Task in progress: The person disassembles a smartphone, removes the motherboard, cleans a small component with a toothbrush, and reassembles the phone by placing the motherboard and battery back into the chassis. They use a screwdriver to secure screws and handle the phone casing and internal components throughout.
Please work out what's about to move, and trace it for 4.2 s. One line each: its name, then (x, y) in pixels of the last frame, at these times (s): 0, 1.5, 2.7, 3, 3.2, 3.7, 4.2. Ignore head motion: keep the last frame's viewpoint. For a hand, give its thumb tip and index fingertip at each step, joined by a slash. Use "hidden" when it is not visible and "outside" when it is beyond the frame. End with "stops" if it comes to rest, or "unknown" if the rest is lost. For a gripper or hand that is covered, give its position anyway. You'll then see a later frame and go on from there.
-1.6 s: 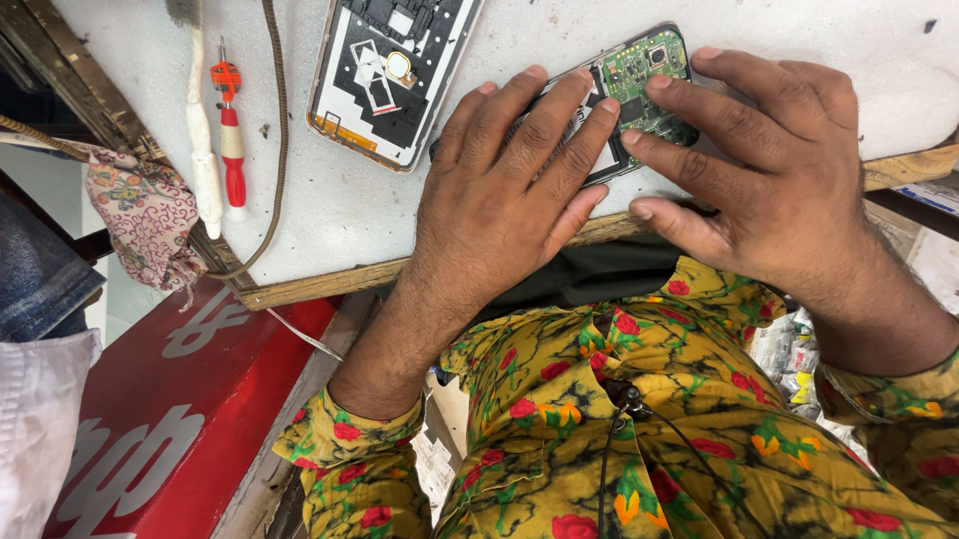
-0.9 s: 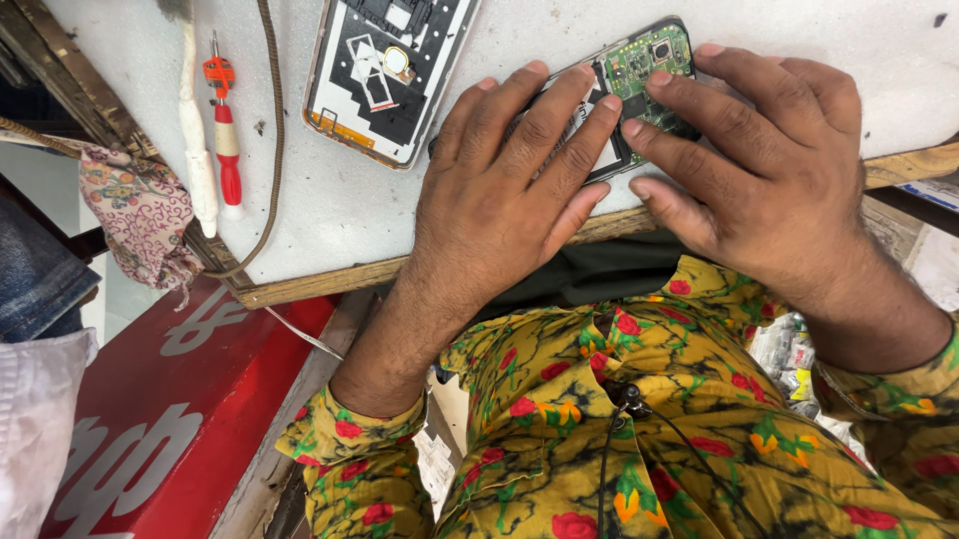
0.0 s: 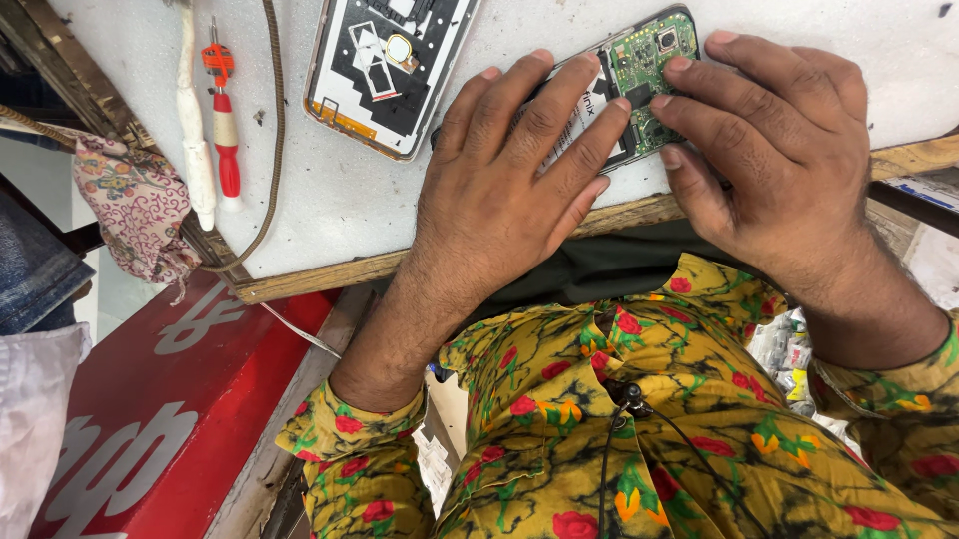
opened smartphone with battery and green motherboard: (584, 109) (586, 46) (593, 43) (593, 43) (614, 17) (611, 13) (619, 4)
red and white screwdriver: (223, 117) (223, 117) (290, 230) (482, 146) (551, 159) (348, 191) (319, 136)
left hand: (593, 185)/(617, 113) (603, 145)/(503, 79) (277, 256)/(244, 238) (480, 162)/(461, 123) (546, 190)/(534, 139) (358, 198)/(333, 175) (345, 130)/(185, 129)
right hand: (663, 140)/(667, 105) (721, 125)/(739, 57) (686, 110)/(687, 74) (672, 132)/(682, 63) (652, 155)/(671, 66) (639, 181)/(641, 93) (652, 175)/(664, 96)

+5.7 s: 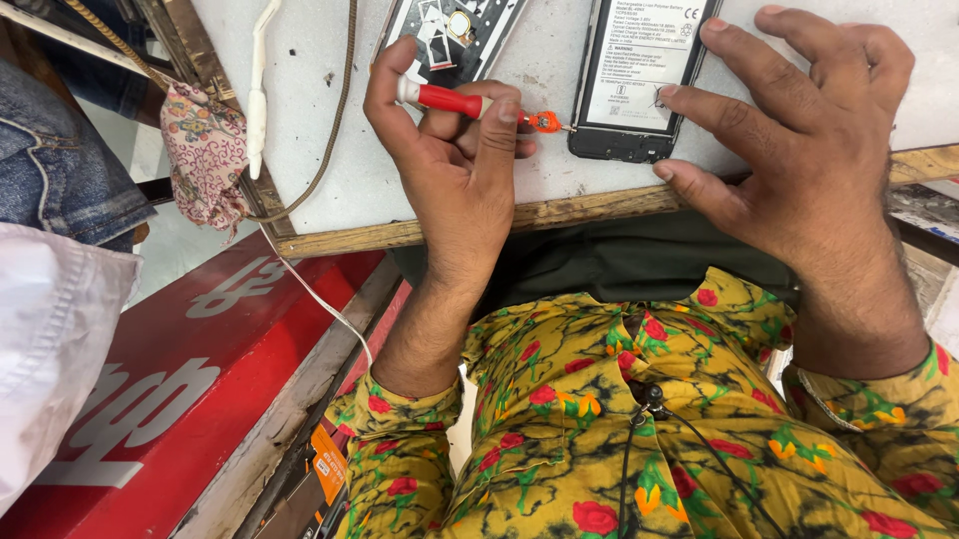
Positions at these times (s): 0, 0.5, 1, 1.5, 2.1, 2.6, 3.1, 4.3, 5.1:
opened smartphone with battery and green motherboard: (647, 33) (648, 32) (646, 31) (646, 33) (650, 30) outside stops
red and white screwdriver: (482, 108) (487, 109) (542, 155) (572, 149) (563, 147) (579, 152) hidden hidden (573, 124)
left hand: (505, 105)/(416, 58) (508, 107)/(421, 61) (565, 153)/(548, 150) (589, 167)/(626, 146) (585, 150)/(601, 135) (564, 185)/(627, 164) (555, 156)/(621, 124) (573, 160)/(625, 118) (603, 162)/(636, 123)
right hand: (690, 179)/(687, 108) (689, 176)/(690, 110) (679, 172)/(684, 107) (677, 173)/(680, 105) (677, 169)/(683, 102) (734, 114)/(769, 41) (683, 112)/(706, 61) (691, 127)/(694, 97) (843, 43)/(835, 23)

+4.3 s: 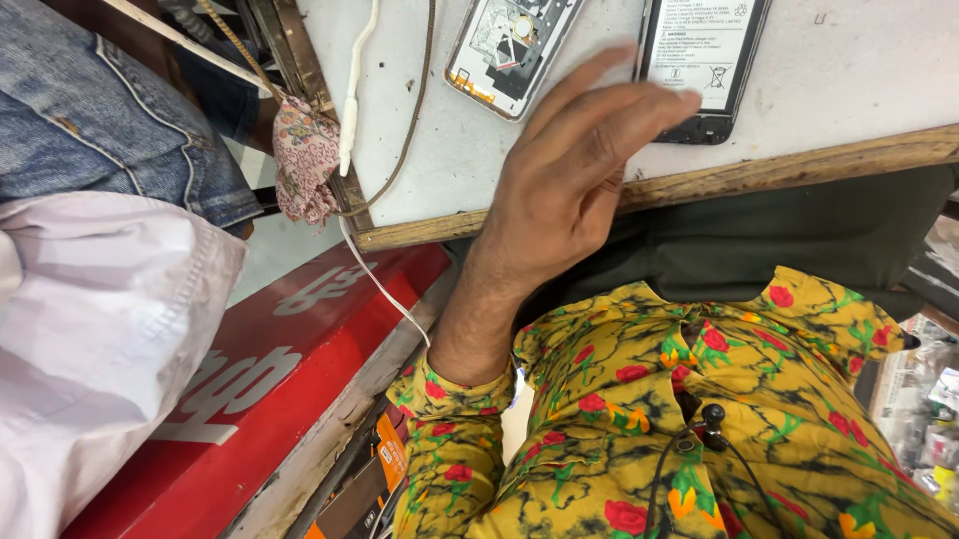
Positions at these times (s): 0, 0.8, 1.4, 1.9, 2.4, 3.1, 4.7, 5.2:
red and white screwdriver: hidden (615, 107) (627, 107) (630, 103) outside outside hidden hidden
left hand: (622, 146)/(667, 98) (648, 145)/(674, 100) (641, 124)/(694, 92) (643, 122)/(692, 89) outside outside unknown
right hand: (758, 113)/(762, 81) (938, 10)/outside outside outside outside outside outside outside

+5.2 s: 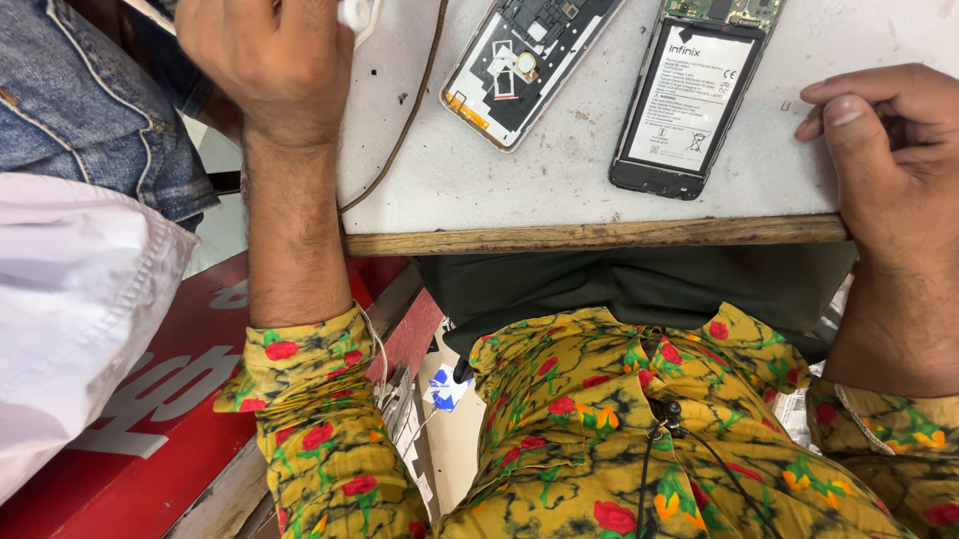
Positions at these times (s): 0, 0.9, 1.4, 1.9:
red and white screwdriver: hidden (499, 125) (433, 141) (532, 140)

